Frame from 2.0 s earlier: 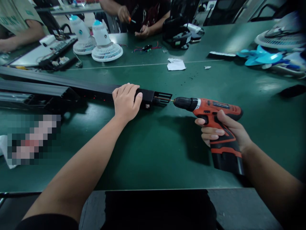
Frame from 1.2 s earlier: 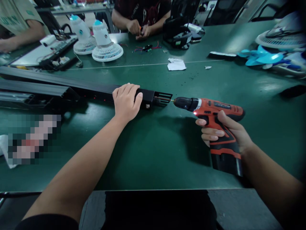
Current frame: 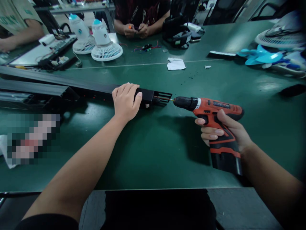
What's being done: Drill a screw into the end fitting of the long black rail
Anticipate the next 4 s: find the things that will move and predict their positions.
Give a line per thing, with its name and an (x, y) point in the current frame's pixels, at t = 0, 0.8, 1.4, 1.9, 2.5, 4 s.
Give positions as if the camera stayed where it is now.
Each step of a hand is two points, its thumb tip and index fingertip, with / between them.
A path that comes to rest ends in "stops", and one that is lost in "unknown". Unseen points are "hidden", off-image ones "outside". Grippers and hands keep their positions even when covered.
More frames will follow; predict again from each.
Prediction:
right hand: (219, 111)/(205, 120) (217, 111)/(204, 119) (218, 111)/(203, 119) (218, 111)/(204, 119) (217, 110)/(203, 118) (219, 112)/(195, 116)

